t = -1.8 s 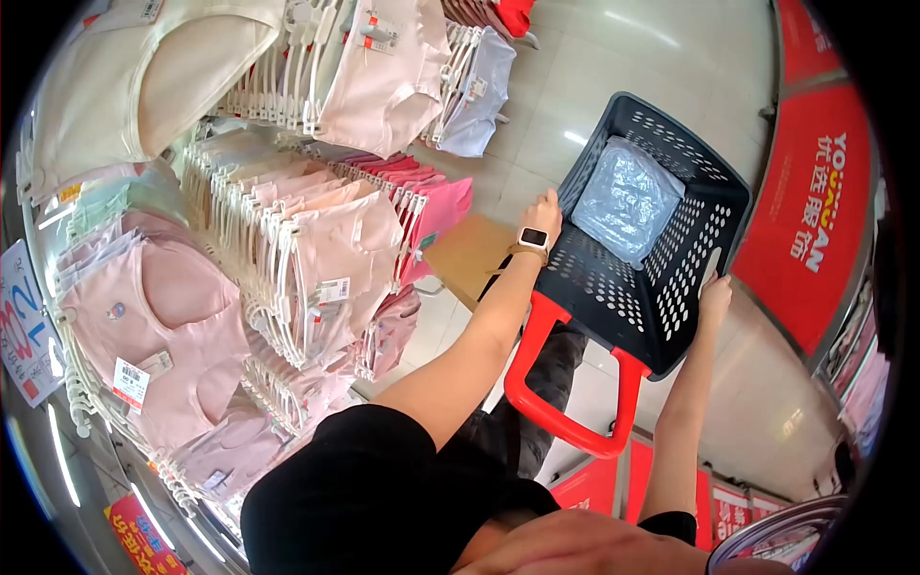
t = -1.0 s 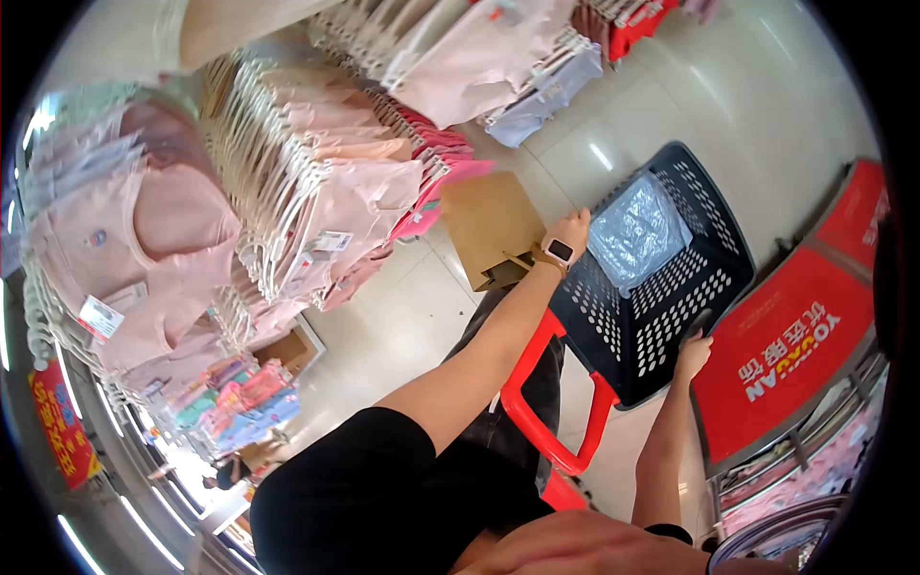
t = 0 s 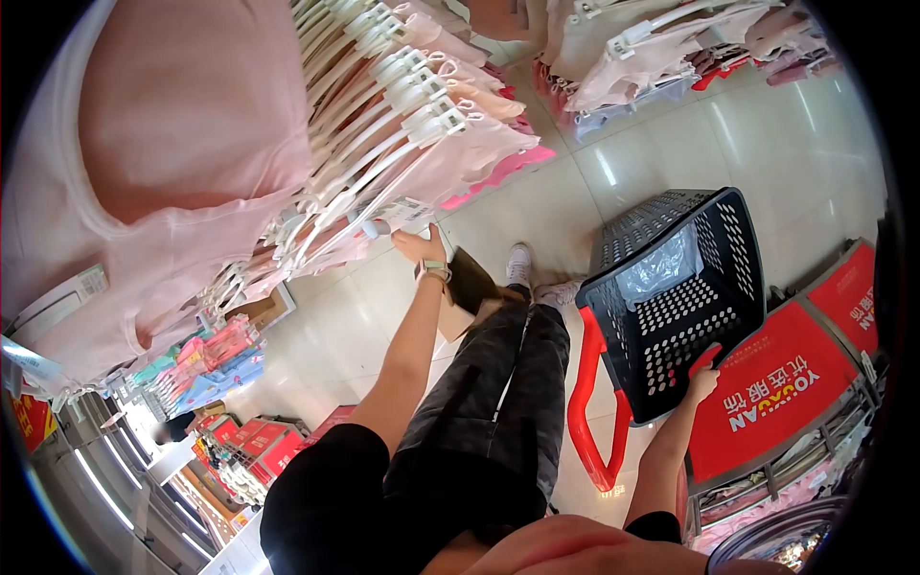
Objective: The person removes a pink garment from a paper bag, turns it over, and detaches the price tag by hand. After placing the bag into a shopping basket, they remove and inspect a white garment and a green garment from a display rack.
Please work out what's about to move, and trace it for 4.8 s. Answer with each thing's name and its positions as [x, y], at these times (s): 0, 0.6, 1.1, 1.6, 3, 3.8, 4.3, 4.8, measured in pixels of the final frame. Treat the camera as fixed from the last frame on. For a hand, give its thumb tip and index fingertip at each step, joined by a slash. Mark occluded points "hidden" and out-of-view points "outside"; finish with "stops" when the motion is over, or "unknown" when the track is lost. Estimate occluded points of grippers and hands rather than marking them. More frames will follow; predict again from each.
black shopping basket with red handle: [673, 295] [673, 295] [672, 295] [708, 339] stops
brown paper bag: [467, 292] [505, 256] [506, 301] [512, 281] [488, 294] [489, 438] hidden hidden
bright pink underwear on white hanger: [503, 172] [505, 159] [522, 224] [651, 210] [653, 302] [571, 350] [559, 375] [569, 373]
left hand: [427, 223]/[398, 226] [457, 215]/[451, 219] [511, 252]/[510, 251] [561, 315]/[567, 304] [491, 311]/[505, 313] [353, 405]/[436, 324] [442, 425]/[487, 354] [464, 436]/[464, 431]
right hand: [711, 360]/[711, 373] [711, 360]/[710, 373] [711, 360]/[710, 373] [655, 258]/[656, 249] [673, 374]/[675, 333] [637, 420]/[659, 371] [586, 429]/[613, 375] [612, 445]/[630, 376]

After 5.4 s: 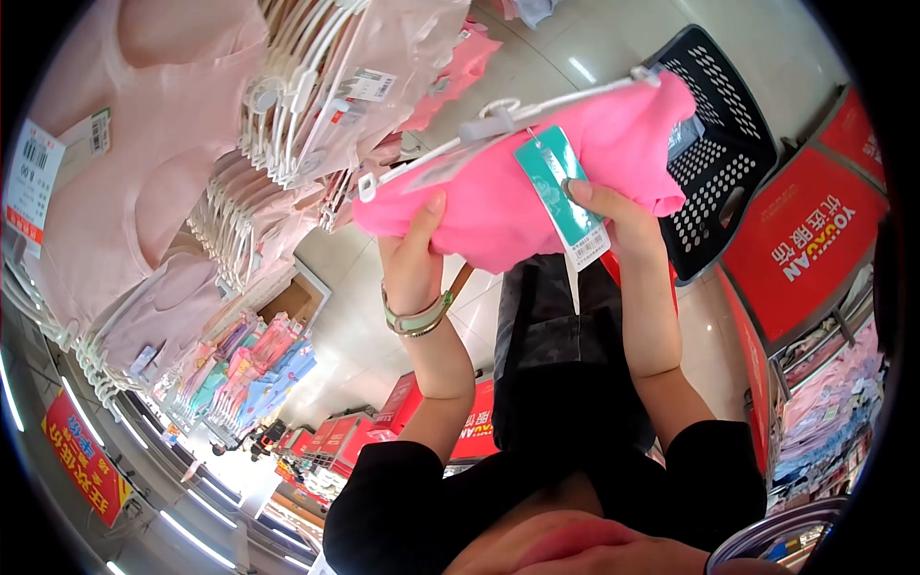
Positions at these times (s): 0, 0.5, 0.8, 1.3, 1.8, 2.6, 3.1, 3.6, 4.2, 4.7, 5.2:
brown paper bag: hidden [498, 267] [496, 271] [514, 295] [522, 302] [546, 255] hidden hidden hidden hidden [499, 201]
bright pink underwear on white hanger: [525, 180] [551, 177] [588, 173] [601, 179] [597, 179] [615, 156] [650, 139] [654, 148] [662, 142] [654, 145] [654, 161]
left hand: [432, 201]/[428, 170] [462, 239]/[392, 227] [447, 284]/[404, 287] [544, 268]/[541, 239] [569, 299]/[546, 234] [492, 189]/[472, 171] [527, 174]/[503, 157] [568, 184]/[547, 106] [559, 169]/[538, 125] [557, 173]/[520, 123] [507, 217]/[484, 174]
right hand: [573, 186]/[566, 153] [604, 230]/[595, 158] [590, 272]/[582, 207] [608, 263]/[592, 213] [596, 254]/[587, 225] [604, 236]/[603, 206] [619, 223]/[617, 165] [618, 268]/[612, 167] [613, 189]/[611, 153] [634, 184]/[635, 155] [699, 174]/[667, 127]

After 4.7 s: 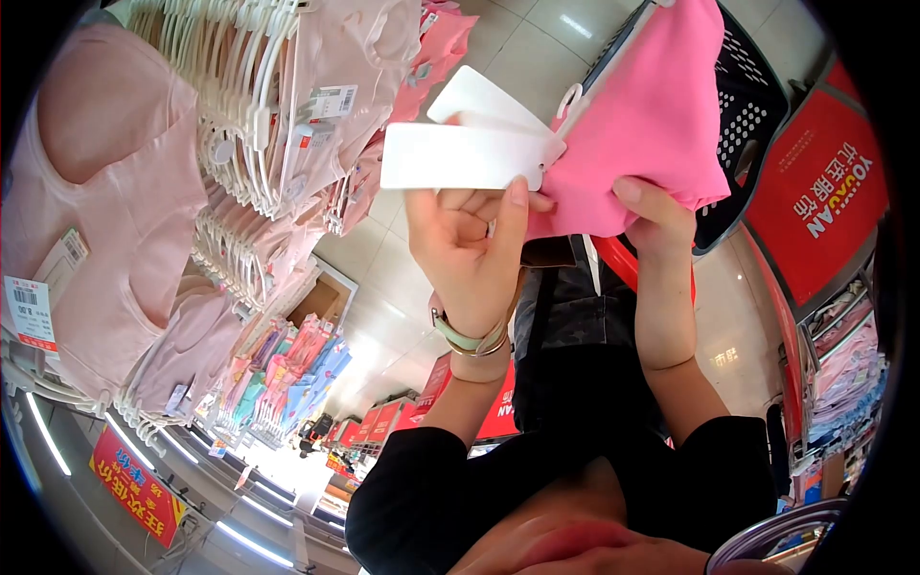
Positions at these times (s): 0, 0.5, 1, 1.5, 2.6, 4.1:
brown paper bag: hidden [466, 222] [459, 213] [484, 189] [476, 215] [468, 217]
bright pink underwear on white hanger: [640, 129] [640, 143] [627, 148] [621, 103] [567, 122] [531, 122]
left hand: [525, 181]/[475, 128] [478, 237]/[443, 195] [530, 224]/[528, 206] [508, 209]/[516, 189] [591, 250]/[605, 213] [588, 238]/[576, 178]
right hand: [621, 179]/[618, 144] [703, 152]/[657, 100] [719, 141]/[660, 100] [679, 119]/[653, 80] [570, 140]/[584, 109] [574, 141]/[584, 133]

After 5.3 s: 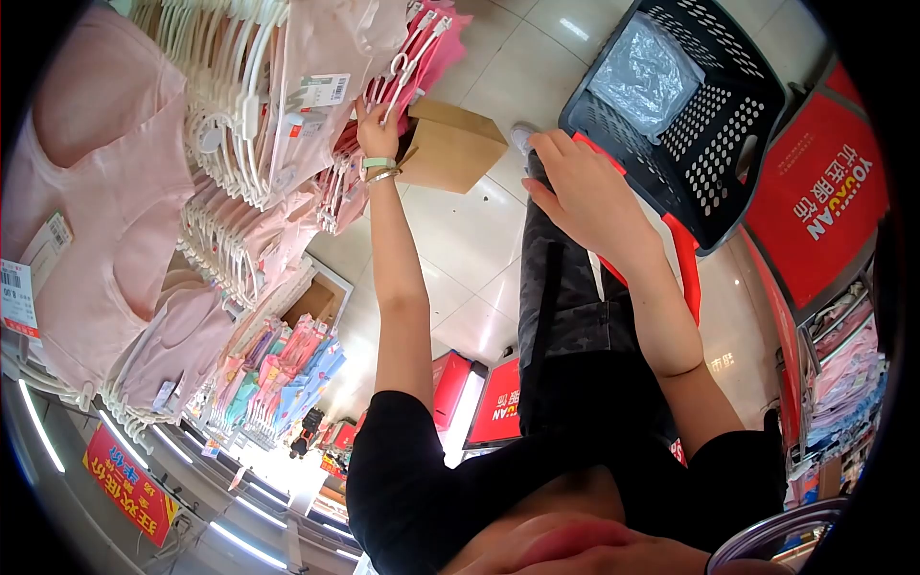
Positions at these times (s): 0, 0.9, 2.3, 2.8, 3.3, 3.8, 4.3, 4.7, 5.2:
brown paper bag: [453, 147] [468, 143] [458, 314] [544, 325] [519, 221] [521, 187] [597, 72] [543, 74] [601, 57]
left hand: [396, 105]/[387, 103] [419, 120]/[366, 120] [485, 329]/[475, 302] [584, 454]/[584, 429] [586, 292]/[578, 271] [587, 202]/[584, 190] [655, 232]/[686, 204] [638, 185]/[624, 179] [644, 196]/[626, 179]
right hand: [537, 181]/[547, 153] [541, 184]/[549, 156] [540, 308]/[550, 300] [728, 370]/[703, 367] [645, 230]/[649, 232] [622, 205]/[622, 207] [640, 205]/[643, 172] [691, 203]/[698, 224] [730, 221]/[736, 239]

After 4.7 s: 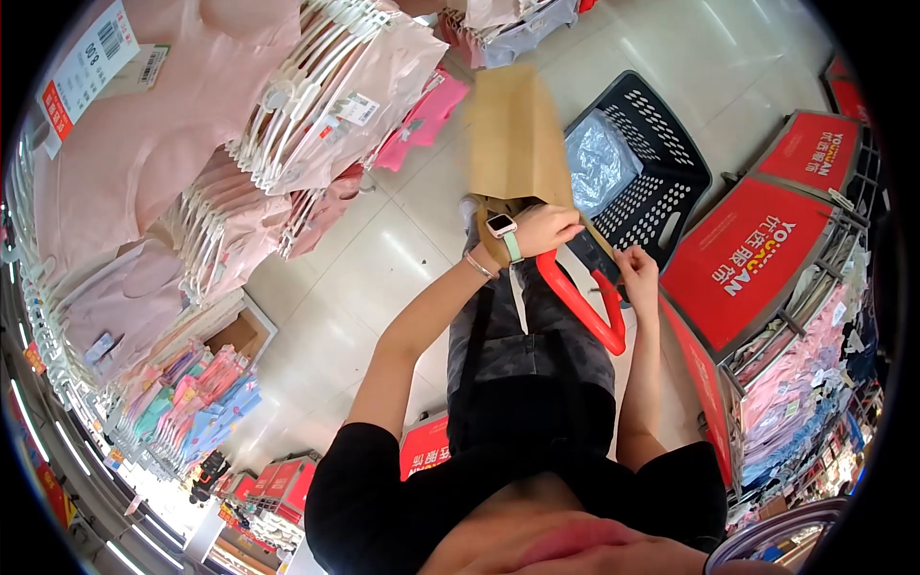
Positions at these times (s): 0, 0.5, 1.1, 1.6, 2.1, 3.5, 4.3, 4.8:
brown paper bag: [517, 144] [566, 135] [577, 158] [563, 146] [582, 142] [592, 186] [648, 128] [648, 128]
left hand: [578, 229]/[568, 225] [582, 237]/[569, 226] [533, 210]/[535, 203] [543, 212]/[543, 206] [557, 211]/[558, 206] [528, 224]/[530, 219] [345, 179]/[340, 168] [449, 121]/[431, 111]
right hand: [618, 251]/[623, 267] [650, 264]/[655, 277] [656, 264]/[663, 274] [531, 220]/[528, 211] [528, 224]/[534, 220] [556, 210]/[554, 208] [476, 184]/[476, 155] [548, 135]/[556, 111]

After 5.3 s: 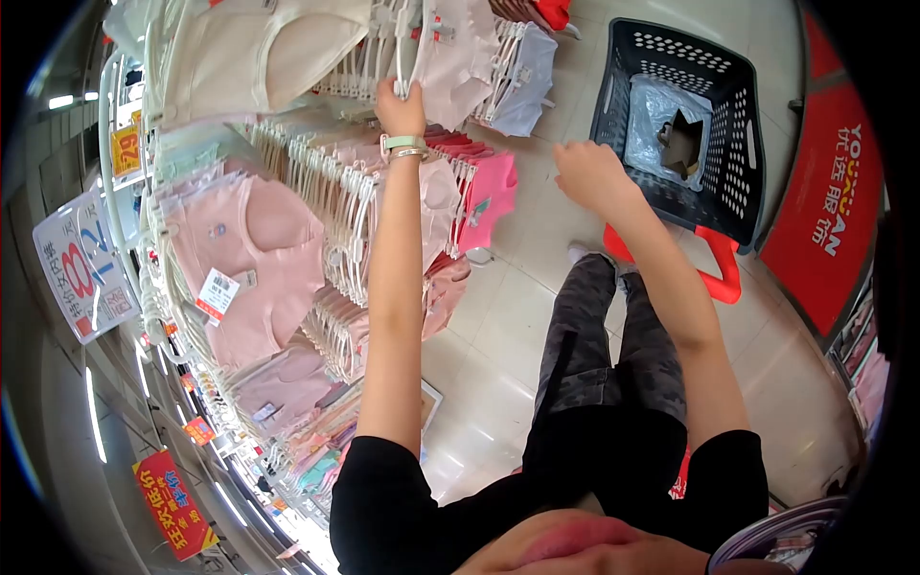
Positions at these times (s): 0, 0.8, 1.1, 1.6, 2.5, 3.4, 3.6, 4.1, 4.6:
black shopping basket with red handle: [681, 132] [681, 132] [674, 71] [674, 52] outside stops
pale pinkish-white underwear on white hanger: [453, 60] [469, 76] [457, 47] [461, 37] [521, 115] [535, 65] [508, 24] [529, 24] [553, 58]
left hand: [414, 83]/[395, 79] [434, 111]/[435, 101] [414, 84]/[406, 79] [415, 49]/[417, 50] [429, 94]/[432, 90] [453, 97]/[474, 76] [482, 31]/[498, 26] [487, 47]/[501, 33] [581, 90]/[561, 77]
right hand: [564, 167]/[563, 156] [587, 114]/[582, 110] [616, 168]/[608, 152] [616, 146]/[616, 134] [552, 40]/[552, 35] outside outside outside outside

